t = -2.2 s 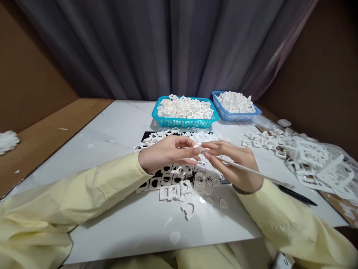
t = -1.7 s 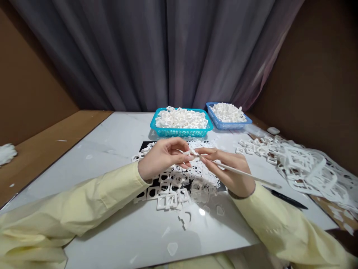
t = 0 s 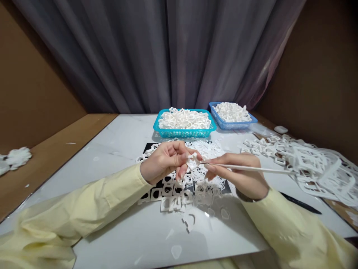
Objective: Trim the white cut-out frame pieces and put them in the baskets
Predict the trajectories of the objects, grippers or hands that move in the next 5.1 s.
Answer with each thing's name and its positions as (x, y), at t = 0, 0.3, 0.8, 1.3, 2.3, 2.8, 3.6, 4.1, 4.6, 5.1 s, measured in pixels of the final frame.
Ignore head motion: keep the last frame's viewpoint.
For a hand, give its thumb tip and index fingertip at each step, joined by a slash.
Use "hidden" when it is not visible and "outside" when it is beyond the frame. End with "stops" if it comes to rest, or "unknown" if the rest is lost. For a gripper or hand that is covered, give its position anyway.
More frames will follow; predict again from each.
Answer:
craft knife with long white handle: (246, 168) (264, 176) (243, 158) (233, 159) (246, 151) (257, 175) (213, 196) (230, 175) (235, 178) (243, 176)
small white cut-out frame piece: (193, 161) (191, 160) (185, 154) (184, 153) (184, 149) (184, 153) (183, 153) (185, 152) (183, 153) (184, 150)
left hand: (192, 157)/(185, 160) (193, 153)/(182, 159) (181, 161)/(177, 154) (179, 159)/(179, 149) (185, 145)/(178, 153) (184, 146)/(175, 157) (185, 145)/(178, 156) (184, 145)/(177, 154) (183, 143)/(176, 155) (181, 146)/(176, 156)
right hand: (209, 170)/(207, 168) (213, 170)/(212, 163) (195, 153)/(197, 160) (189, 153)/(188, 159) (201, 142)/(200, 146) (201, 159)/(195, 160) (192, 163)/(181, 157) (195, 154)/(189, 158) (195, 158)/(188, 159) (204, 153)/(194, 152)

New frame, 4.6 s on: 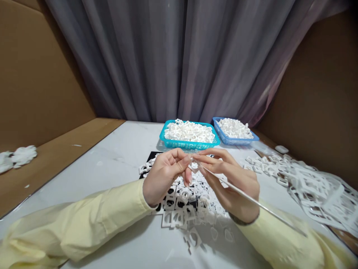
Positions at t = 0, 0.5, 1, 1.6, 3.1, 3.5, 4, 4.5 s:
craft knife with long white handle: (246, 197) (255, 195) (243, 199) (250, 216) (239, 228) (236, 230) (236, 229) (233, 230)
small red-handled snips: hidden hidden hidden (230, 192) (213, 189) stops
small white cut-out frame piece: (194, 166) (196, 163) (190, 176) (190, 177) (193, 185) stops
left hand: (194, 157)/(187, 167) (193, 160)/(188, 169) (184, 169)/(180, 180) (185, 170)/(181, 179) (191, 176)/(187, 186) stops
right hand: (206, 172)/(201, 174) (216, 168)/(209, 167) (233, 187)/(231, 183) (235, 197)/(232, 193) (214, 195)/(214, 186) (214, 197)/(213, 186) (214, 197)/(212, 187) (213, 196)/(211, 184)

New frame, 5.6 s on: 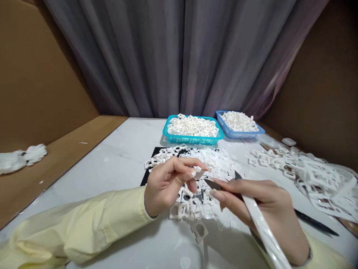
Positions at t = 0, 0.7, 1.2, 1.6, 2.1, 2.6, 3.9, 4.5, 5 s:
craft knife with long white handle: (260, 224) (249, 224) (238, 224) (265, 215) (261, 217) (264, 226) (216, 229) (283, 236) (266, 224)
small red-handled snips: (222, 189) (220, 181) (216, 181) (247, 176) (255, 195) (252, 196) hidden (229, 193) (229, 193)
small white cut-out frame piece: (198, 174) (197, 176) (198, 177) (199, 162) (258, 156) (238, 150) stops
small white cut-out frame piece: hidden hidden hidden hidden hidden hidden (198, 200) (197, 196) (190, 197)
left hand: (190, 173)/(192, 180) (194, 167)/(192, 177) (196, 169)/(190, 179) (198, 157)/(198, 165) (260, 162)/(262, 156) (211, 158)/(192, 163) (206, 191)/(197, 195) (203, 193)/(189, 193) (204, 192)/(186, 190)
right hand: (215, 195)/(214, 195) (222, 190)/(222, 177) (219, 187)/(218, 173) (243, 185)/(243, 175) (251, 195)/(250, 188) (252, 197)/(245, 189) (204, 200)/(205, 197) (238, 190)/(221, 183) (218, 199)/(228, 209)

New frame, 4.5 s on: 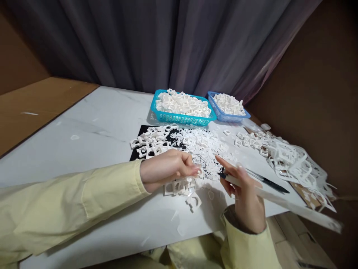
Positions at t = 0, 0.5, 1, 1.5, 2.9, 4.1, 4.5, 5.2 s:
craft knife with long white handle: (274, 200) (263, 192) (256, 215) (242, 217) (254, 218) (217, 224) (264, 210) (259, 215)
small white cut-out frame piece: (199, 173) (191, 175) (191, 174) (191, 175) (198, 171) (192, 177) (192, 183) (193, 181)
left hand: (204, 170)/(190, 171) (206, 169)/(187, 168) (207, 168)/(187, 166) (206, 168)/(188, 167) (202, 174)/(189, 171) (202, 168)/(197, 174) (202, 172)/(202, 179) (204, 180)/(192, 177)
right hand: (237, 166)/(218, 161) (217, 175)/(226, 182) (212, 189)/(215, 193) (210, 188)/(214, 201) (214, 189)/(221, 202) (215, 187)/(199, 170) (217, 177)/(224, 190) (215, 193)/(224, 207)

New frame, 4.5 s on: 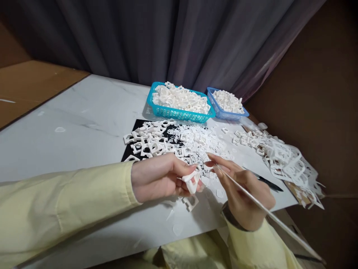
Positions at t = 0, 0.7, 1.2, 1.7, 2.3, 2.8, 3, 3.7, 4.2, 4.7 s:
craft knife with long white handle: (266, 211) (261, 215) (247, 219) (267, 200) (227, 172) (219, 192) (237, 177) (235, 175) (269, 195) (263, 189)
small white cut-out frame piece: (191, 182) (193, 180) (193, 179) (198, 170) (193, 179) (192, 171) (194, 173) (196, 174) (194, 175) (203, 163)
left hand: (201, 170)/(201, 178) (204, 179)/(191, 175) (205, 178)/(192, 175) (204, 169)/(190, 172) (205, 172)/(195, 176) (206, 168)/(189, 170) (206, 169)/(190, 171) (207, 171)/(193, 174) (213, 168)/(202, 174) (211, 176)/(202, 173)
right hand: (217, 176)/(225, 189) (214, 192)/(225, 207) (215, 195)/(221, 211) (215, 185)/(225, 200) (203, 178)/(201, 190) (191, 206)/(188, 219) (209, 181)/(205, 190) (204, 179)/(201, 190) (220, 183)/(213, 181) (222, 177)/(215, 176)

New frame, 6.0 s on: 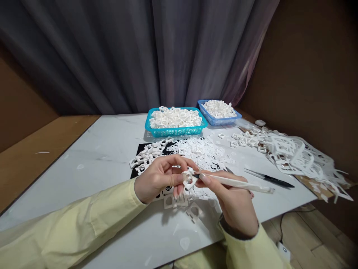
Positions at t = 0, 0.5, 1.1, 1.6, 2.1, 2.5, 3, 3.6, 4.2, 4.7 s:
craft knife with long white handle: (233, 183) (252, 200) (247, 222) (225, 229) (216, 226) (251, 220) (235, 223) (231, 222) stops
left hand: (191, 175)/(184, 174) (193, 177)/(187, 178) (193, 188)/(190, 185) (193, 185)/(192, 184) (196, 182)/(191, 181) (195, 184)/(190, 184) (193, 182)/(191, 182) (191, 181)/(186, 181) (191, 182)/(184, 187) (191, 181)/(183, 187)
right hand: (202, 179)/(199, 179) (210, 183)/(208, 182) (206, 199)/(210, 205) (201, 190)/(193, 192) (200, 182)/(192, 180) (211, 189)/(209, 193) (203, 193)/(201, 200) (203, 194)/(198, 198) stops

